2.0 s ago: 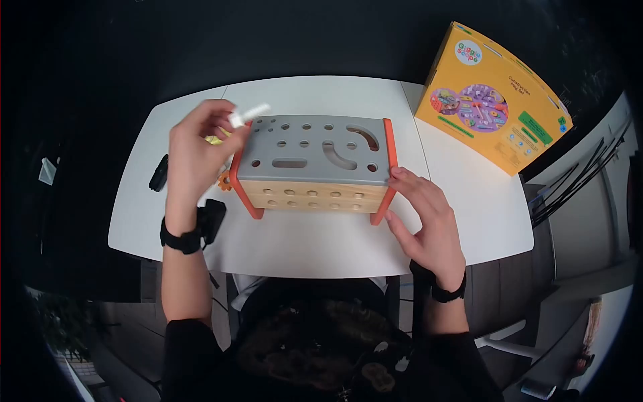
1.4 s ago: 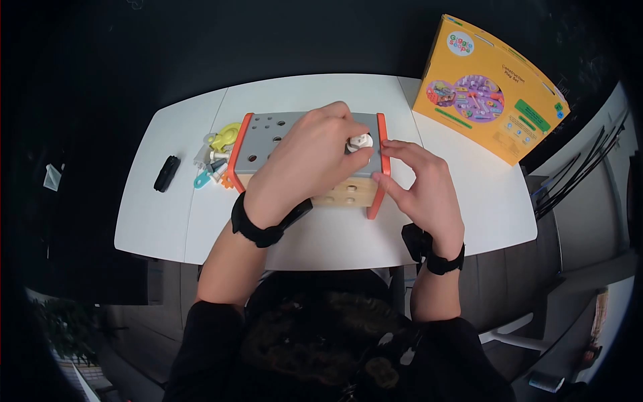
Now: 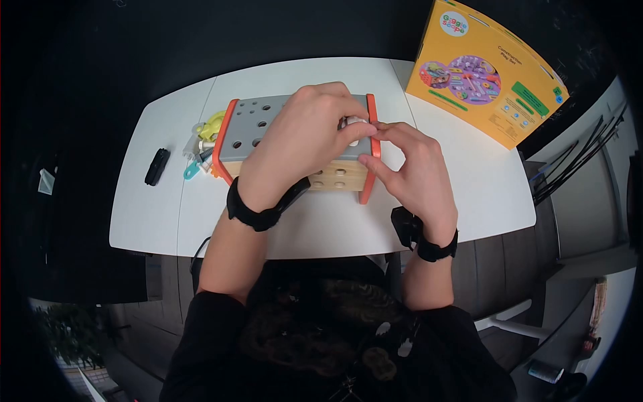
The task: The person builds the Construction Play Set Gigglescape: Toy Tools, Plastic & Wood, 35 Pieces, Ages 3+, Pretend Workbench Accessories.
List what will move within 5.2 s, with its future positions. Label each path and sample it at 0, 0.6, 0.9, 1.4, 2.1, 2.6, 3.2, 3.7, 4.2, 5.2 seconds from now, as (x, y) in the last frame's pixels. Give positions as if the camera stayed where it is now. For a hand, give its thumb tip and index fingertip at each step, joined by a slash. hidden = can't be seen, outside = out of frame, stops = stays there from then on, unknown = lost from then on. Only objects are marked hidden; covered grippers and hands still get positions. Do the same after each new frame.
white toy bolt: (355, 127) (359, 131) (356, 129) (355, 133) (354, 132) (352, 136) (354, 135) (354, 141) (359, 138) (360, 141)
left hand: (360, 122)/(354, 115) (358, 127)/(351, 116) (364, 130)/(373, 121) (359, 132)/(370, 120) (350, 130)/(369, 124) (352, 132)/(364, 130) (364, 136)/(362, 127) (357, 138)/(361, 130) (354, 131)/(356, 122) (357, 120)/(361, 115)

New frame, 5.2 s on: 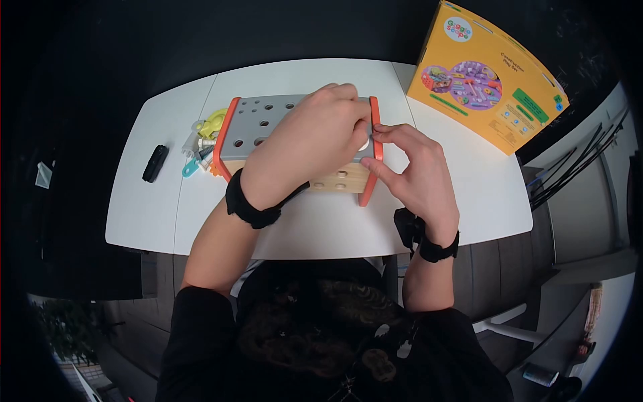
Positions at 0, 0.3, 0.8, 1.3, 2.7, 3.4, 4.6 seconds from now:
wooden toy toolbox with orange ends: (298, 144) (298, 144) (298, 145) (298, 144) (312, 148) (313, 143) (312, 131)
white toy bolt: (364, 144) (359, 141) (359, 137) (360, 137) (380, 144) stops
gray toy bolt: (206, 151) (206, 151) (206, 151) (206, 151) hidden (197, 153) (271, 174)
left hand: (361, 122)/(365, 117) (357, 137)/(363, 130) (353, 137)/(347, 129) (364, 131)/(363, 124) (251, 92)/(244, 91) (198, 157)/(199, 151) (295, 185)/(296, 168)
right hand: (369, 157)/(381, 137) (369, 158)/(381, 137) (368, 158)/(381, 138) (369, 158)/(381, 138) (391, 158)/(399, 135) (397, 168)/(402, 135) (362, 190)/(377, 151)

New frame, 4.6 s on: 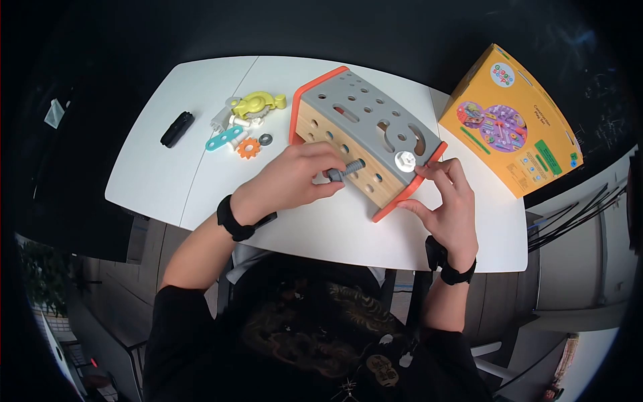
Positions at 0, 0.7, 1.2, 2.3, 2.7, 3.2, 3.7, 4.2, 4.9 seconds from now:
wooden toy toolbox with orange ends: (365, 138) (369, 136) (382, 148) (400, 151) (396, 176) (385, 165) (375, 159) (378, 160) (372, 166)
gray toy bolt: (344, 171) (367, 165) (438, 114) (438, 114) (438, 114) (438, 114) (438, 114) (438, 114) hidden
gray toy nut: (265, 140) (265, 140) (265, 140) (265, 140) (265, 140) (265, 140) (265, 140) (269, 140) (349, 107)
left hand: (336, 185)/(341, 168) (365, 179)/(344, 163) (304, 160)/(311, 121) (328, 175)/(349, 132) (326, 170)/(339, 136) (323, 167)/(327, 153) (311, 185)/(310, 172) (265, 136)/(269, 131) (336, 113)/(346, 98)
right hand: (399, 204)/(420, 171) (400, 193)/(421, 170) (445, 188)/(451, 161) (477, 146)/(474, 132) (471, 148)/(473, 127) (450, 124)/(449, 107) (411, 92)/(406, 77) (410, 98)/(404, 80) (358, 127)/(358, 93)

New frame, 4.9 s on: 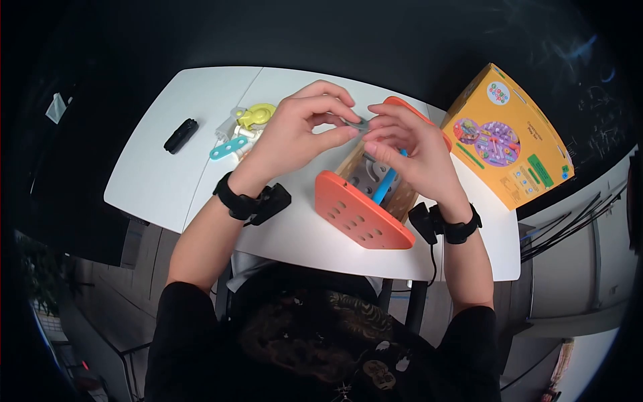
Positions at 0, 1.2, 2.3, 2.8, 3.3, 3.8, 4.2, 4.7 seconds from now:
gray toy nut: (362, 126) hidden hidden (375, 160) stops
left hand: (348, 130)/(358, 117) (359, 148)/(349, 144) (360, 149)/(355, 141) (361, 149)/(357, 143) (360, 149)/(356, 147) stops
right hand: (368, 144)/(369, 112) (403, 155)/(400, 150) (381, 154)/(381, 152) (381, 153)/(379, 155) (381, 154)/(380, 156) (375, 151)/(378, 154) stops

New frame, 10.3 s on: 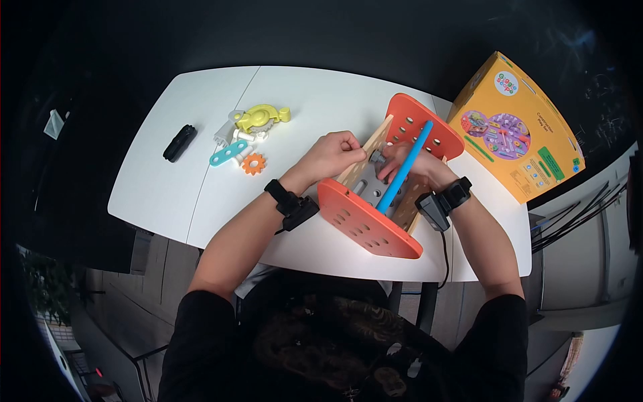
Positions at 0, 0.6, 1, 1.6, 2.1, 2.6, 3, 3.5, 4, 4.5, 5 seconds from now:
wooden toy toolbox with orange ends: (387, 178) (388, 178) (387, 178) (387, 179) (387, 178) (387, 178) (390, 180) (377, 163) (373, 147) (388, 125) (388, 136)
gray toy bolt: (374, 157) (375, 157) (374, 157) (373, 157) (374, 158) (377, 159) (393, 152) stops
gray toy nut: (377, 157) (378, 157) (378, 158) (376, 158) (378, 159) (391, 154) (391, 154) (391, 154) (391, 154) hidden hidden
right hand: (380, 146)/(379, 160) (378, 147)/(379, 160) (375, 152)/(380, 155) (375, 149)/(378, 155) (378, 149)/(379, 161) (385, 150)/(391, 164) (455, 130)/(450, 125) (466, 132)/(445, 136) (450, 126)/(428, 126) (479, 121)/(452, 116) (442, 178)/(451, 133)

